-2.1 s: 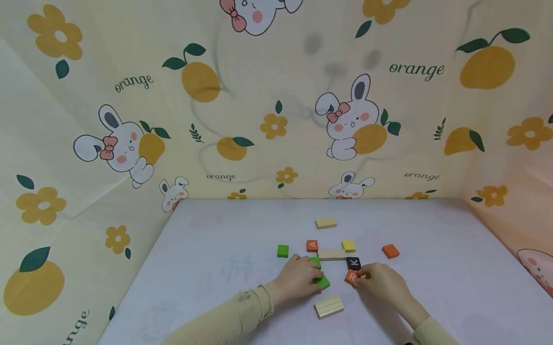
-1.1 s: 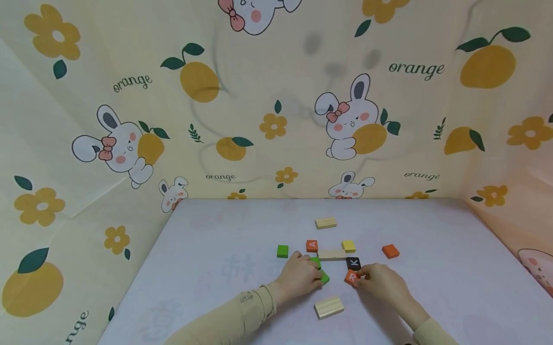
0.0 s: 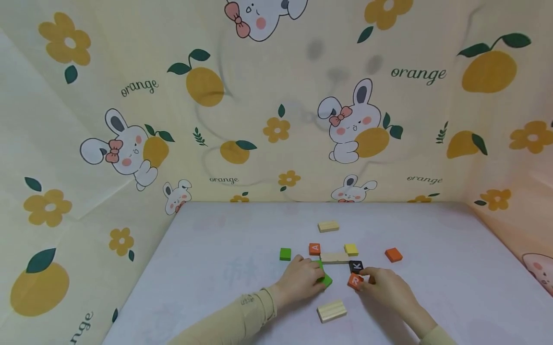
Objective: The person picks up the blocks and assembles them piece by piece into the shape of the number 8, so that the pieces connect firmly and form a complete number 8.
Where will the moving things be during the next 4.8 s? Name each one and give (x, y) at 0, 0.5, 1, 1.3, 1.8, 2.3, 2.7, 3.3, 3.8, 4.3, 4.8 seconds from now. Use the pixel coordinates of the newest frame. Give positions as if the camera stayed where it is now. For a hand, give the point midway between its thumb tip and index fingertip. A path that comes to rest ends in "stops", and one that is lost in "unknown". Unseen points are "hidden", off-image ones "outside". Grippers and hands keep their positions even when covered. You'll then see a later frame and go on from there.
plain wooden rectangular block: (332, 310) (332, 310) (333, 311) (337, 305) (340, 296) stops
right hand: (364, 281) (345, 304) (343, 309) (347, 304) (351, 295) (350, 293) (351, 293) (351, 287) (381, 261) (399, 253) (398, 251)

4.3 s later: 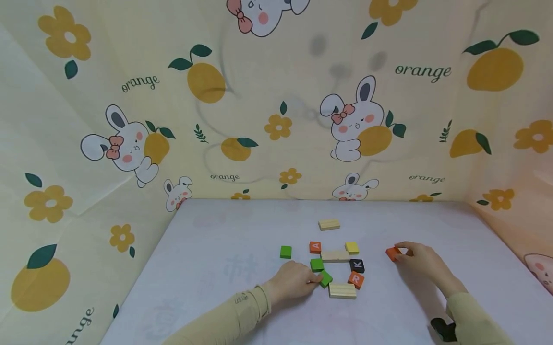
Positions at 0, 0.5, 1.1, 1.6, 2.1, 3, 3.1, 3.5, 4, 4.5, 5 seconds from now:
plain orange square block: (394, 253) (394, 253) (381, 242) (365, 235) (350, 234) (344, 236) stops
left hand: (326, 280) (327, 281) (327, 281) (326, 282) (326, 281) (326, 281) (325, 281) (326, 281) (326, 281) (315, 264) (294, 250)
right hand: (400, 252) (400, 250) (387, 243) (371, 236) (356, 234) (349, 235) stops

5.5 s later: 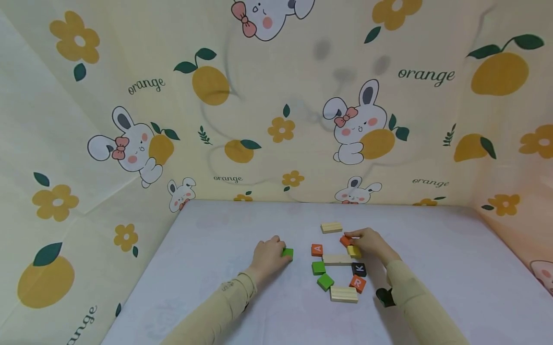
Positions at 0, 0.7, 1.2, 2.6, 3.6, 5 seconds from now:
green square block: (288, 253) (293, 245) (296, 244) (308, 238) (319, 237) (321, 239)
left hand: (293, 255) (300, 247) (302, 242) (312, 239) (324, 238) (326, 237)
right hand: (353, 239) (354, 239) (353, 239) (353, 240) (353, 239) (344, 220)

